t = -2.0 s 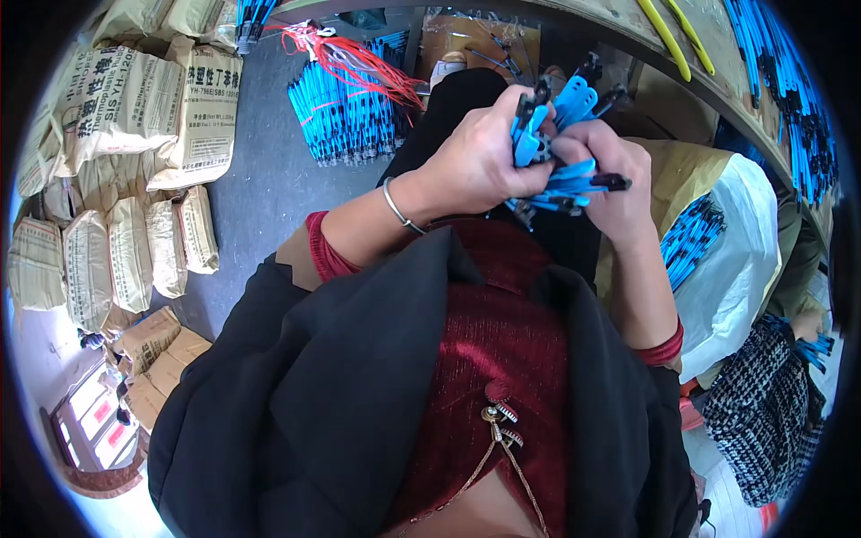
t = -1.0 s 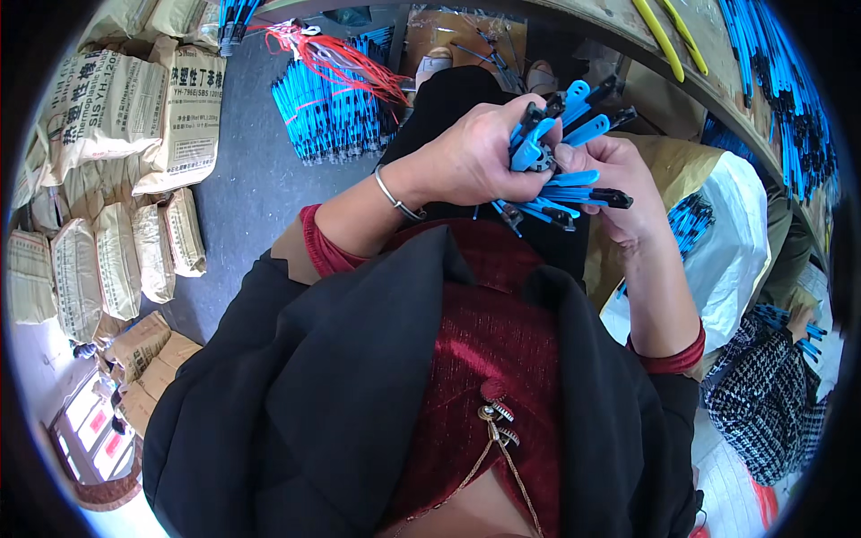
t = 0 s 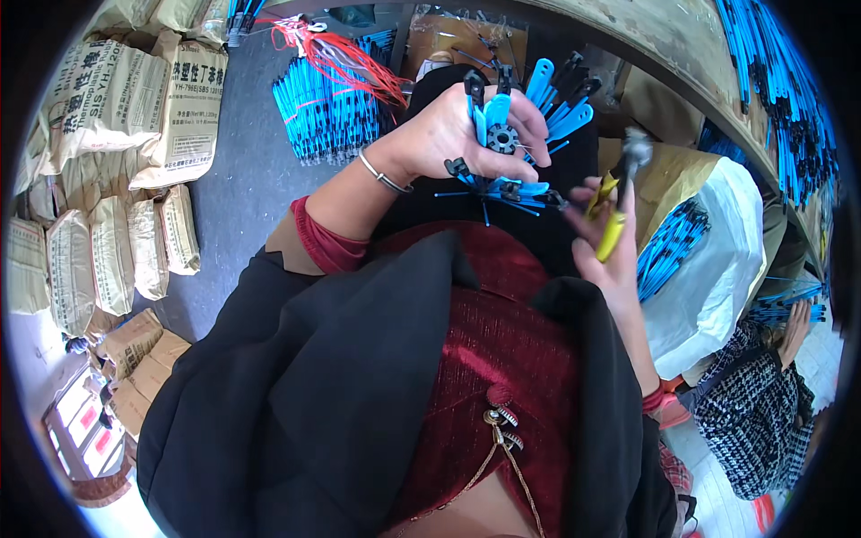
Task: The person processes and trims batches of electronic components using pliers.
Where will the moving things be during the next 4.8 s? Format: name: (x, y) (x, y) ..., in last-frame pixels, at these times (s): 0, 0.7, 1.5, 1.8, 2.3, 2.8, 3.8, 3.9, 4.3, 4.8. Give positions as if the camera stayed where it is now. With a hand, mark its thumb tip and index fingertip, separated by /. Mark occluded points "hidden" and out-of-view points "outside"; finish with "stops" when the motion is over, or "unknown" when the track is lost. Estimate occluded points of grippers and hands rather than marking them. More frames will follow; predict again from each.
blue rib assembly with gray hub: (509, 139) (512, 139) (504, 170) (490, 136) (501, 142) (501, 140) (505, 146) (504, 148) (503, 156) (517, 127)
yellow-handled pliers: (618, 195) (576, 178) (554, 236) (567, 198) (568, 204) (573, 194) (572, 205) (575, 209) (578, 208) (580, 197)
left hand: (530, 179)/(539, 140) (536, 176)/(541, 131) (508, 205)/(539, 168) (506, 175)/(522, 140) (513, 180)/(529, 147) (514, 185)/(530, 147) (532, 185)/(532, 148) (531, 190)/(531, 154) (526, 193)/(530, 154) (528, 144)/(532, 130)
right hand: (578, 233)/(616, 166) (598, 199)/(601, 175) (567, 300)/(536, 253) (578, 254)/(581, 189) (579, 254)/(581, 197) (584, 232)/(593, 172) (590, 232)/(578, 196) (598, 240)/(583, 199) (596, 247)/(588, 225) (586, 222)/(583, 222)

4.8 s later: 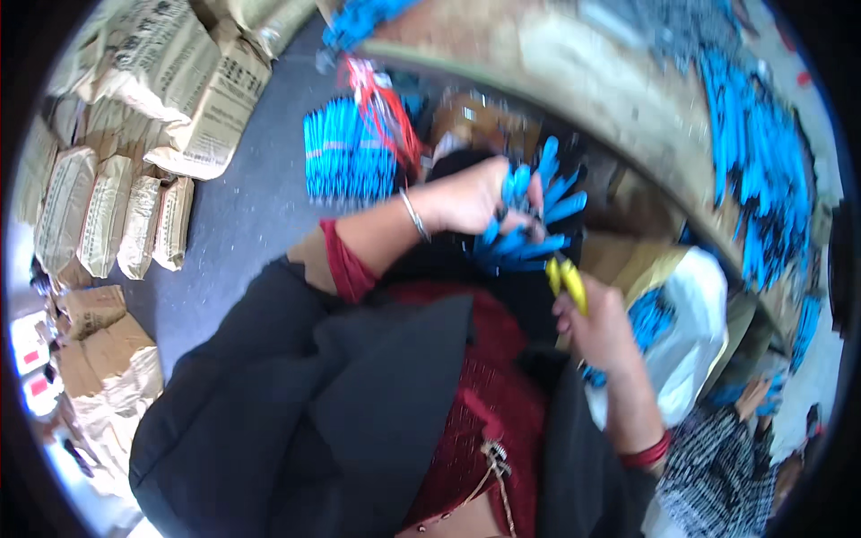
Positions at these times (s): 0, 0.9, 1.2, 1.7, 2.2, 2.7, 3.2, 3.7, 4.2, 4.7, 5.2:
blue rib assembly with gray hub: (527, 213) outside outside outside stops
yellow-handled pliers: (564, 273) (665, 144) (667, 124) (667, 105) stops
bunch of blue ribs with black tips: hidden hidden hidden hidden (733, 118) (762, 99) (684, 94) (682, 103) (693, 82) (681, 83) (691, 89)
left hand: (529, 228)/(535, 217) outside outside outside (670, 10)/(665, 1) (663, 27)/(664, 32) (684, 43)/(687, 51) (704, 88)/(709, 96) (693, 38)/(705, 51) (688, 54)/(693, 52) (695, 66)/(707, 69)
right hand: (565, 296)/(562, 296) (657, 187)/(668, 163) (658, 167)/(673, 143) (679, 116)/(685, 119) (717, 115)/(715, 118) (761, 99)/(763, 102) (703, 101)/(704, 103) (731, 102)/(744, 117) (715, 87)/(713, 119) (707, 92)/(694, 112) (760, 128)/(762, 136)

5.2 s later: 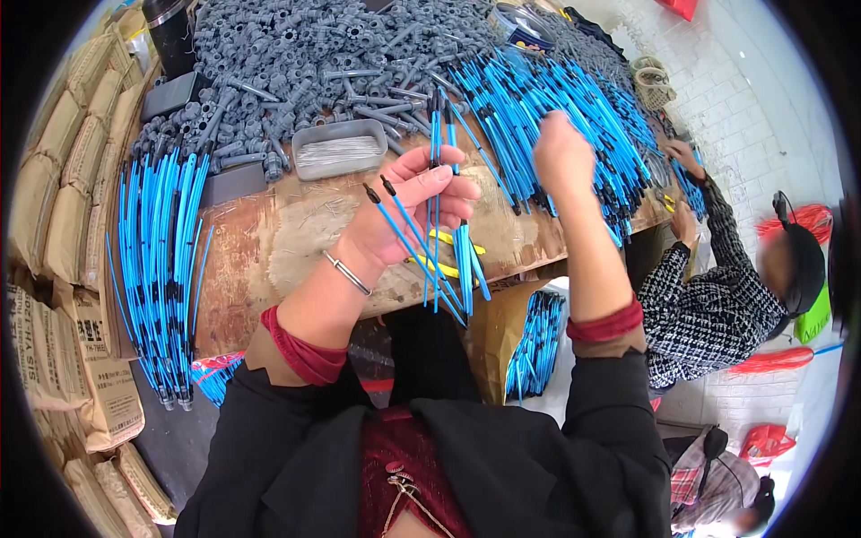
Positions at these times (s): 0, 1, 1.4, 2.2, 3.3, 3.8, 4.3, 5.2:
bunch of blue ribs with black tips: (444, 215) (437, 216) (439, 234) (440, 230) (424, 226) stops
left hand: (438, 175)/(453, 162) (438, 156)/(433, 150) (449, 171)/(451, 159) (445, 174)/(461, 176) (411, 148)/(423, 151) (421, 151)/(434, 154) stops
right hand: (546, 126)/(552, 129) (493, 117)/(497, 123) (488, 227)/(485, 236) (537, 103)/(539, 104) (495, 150)/(501, 140) (491, 169)/(489, 162) (511, 164)/(516, 153) (588, 129)/(565, 122)

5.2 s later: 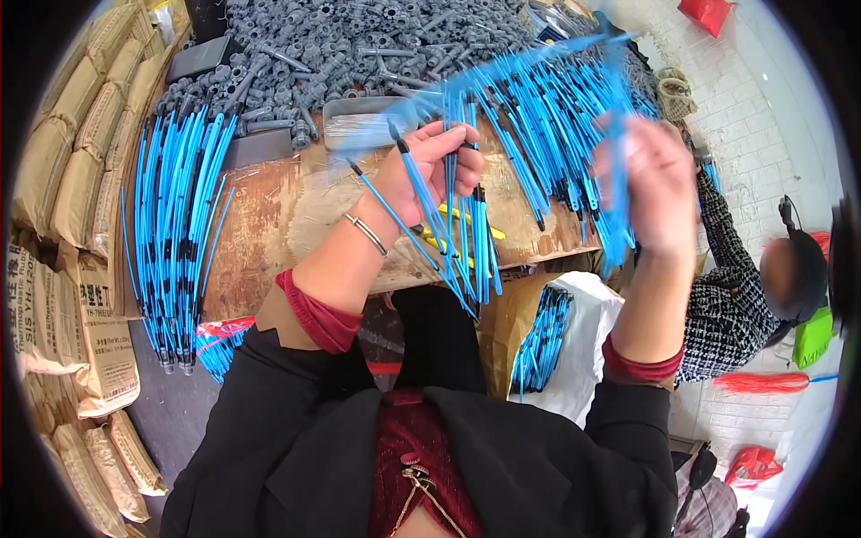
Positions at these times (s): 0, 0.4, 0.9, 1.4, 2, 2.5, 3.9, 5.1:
bunch of blue ribs with black tips: (457, 208) (460, 205) (479, 211) (461, 207) (474, 208) (482, 220) (462, 206) (459, 209)
left hand: (465, 126)/(476, 131) (466, 130)/(478, 131) (465, 144)/(481, 153) (451, 138)/(465, 139) (467, 152)/(473, 155) (467, 158)/(469, 144) (465, 134)/(477, 133) (465, 131)/(477, 133)
right hand: (625, 126)/(603, 118) (495, 198)/(497, 195) (500, 133)/(498, 128) (596, 130)/(591, 119) (523, 219)/(529, 211) (518, 227)/(526, 219) (541, 112)/(541, 114) (580, 53)/(571, 46)

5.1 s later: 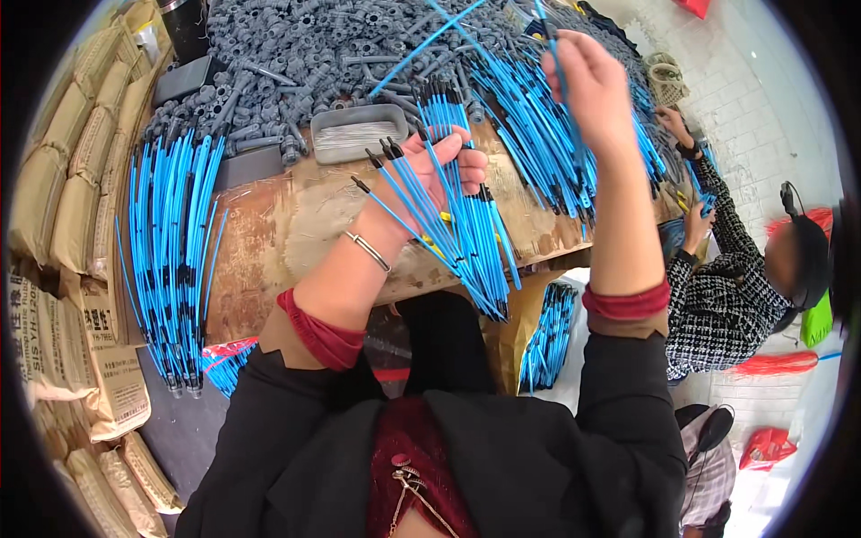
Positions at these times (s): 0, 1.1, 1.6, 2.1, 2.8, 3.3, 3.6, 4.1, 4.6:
bunch of blue ribs with black tips: (455, 215) (461, 205) (456, 213) (580, 301) (385, 317) (399, 437) (374, 371) (343, 305) (344, 306)
left hand: (454, 136)/(468, 136) (467, 145)/(481, 136) (459, 144)/(471, 139) (638, 231)/(633, 217) (417, 308)/(416, 285) (408, 390)/(409, 379) (386, 359)/(392, 347) (356, 298)/(360, 280) (358, 297)/(364, 281)
right hand: (567, 46)/(557, 40) (545, 114)/(554, 114) (642, 102)/(634, 85) (643, 291)/(643, 263) (478, 348)/(475, 329) (380, 418)/(346, 402) (421, 282)/(421, 247) (435, 174)/(429, 152) (364, 116)/(363, 113)

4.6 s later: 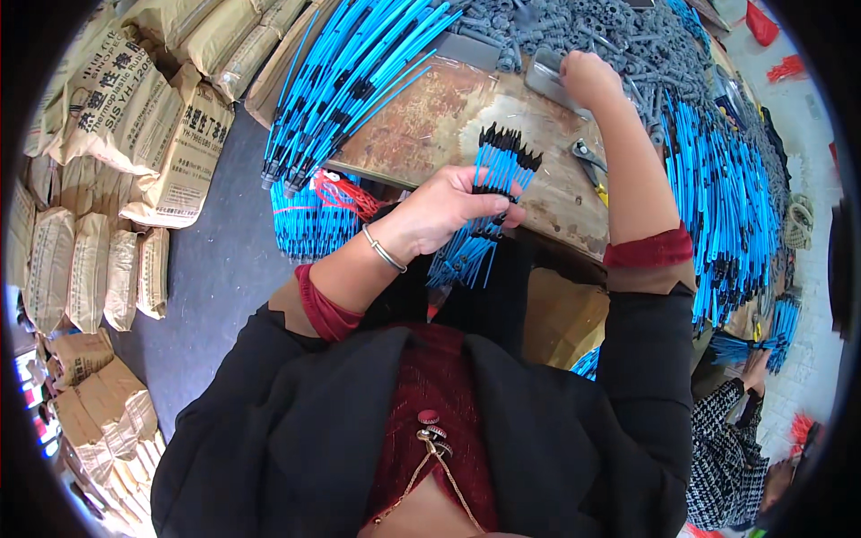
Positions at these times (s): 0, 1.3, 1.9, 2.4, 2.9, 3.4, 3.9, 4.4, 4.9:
bunch of blue ribs with black tips: (487, 202) (489, 214) (493, 223) (498, 214) (498, 206) stops
thin metal wire: (562, 70) hidden hidden hidden hidden hidden (555, 194) (550, 187) (553, 178)
left hand: (505, 201)/(517, 192) (509, 226)/(519, 220) (509, 230)/(519, 221) (511, 221)/(523, 214) (513, 216)/(526, 205) stops
right hand: (567, 77)/(567, 75) (524, 187)/(535, 166) (510, 191)/(515, 177) (598, 173)/(601, 164) (510, 253)/(499, 251) (575, 229)/(574, 220) (570, 211)/(570, 193) (567, 204)/(565, 187) (573, 192)/(568, 177)

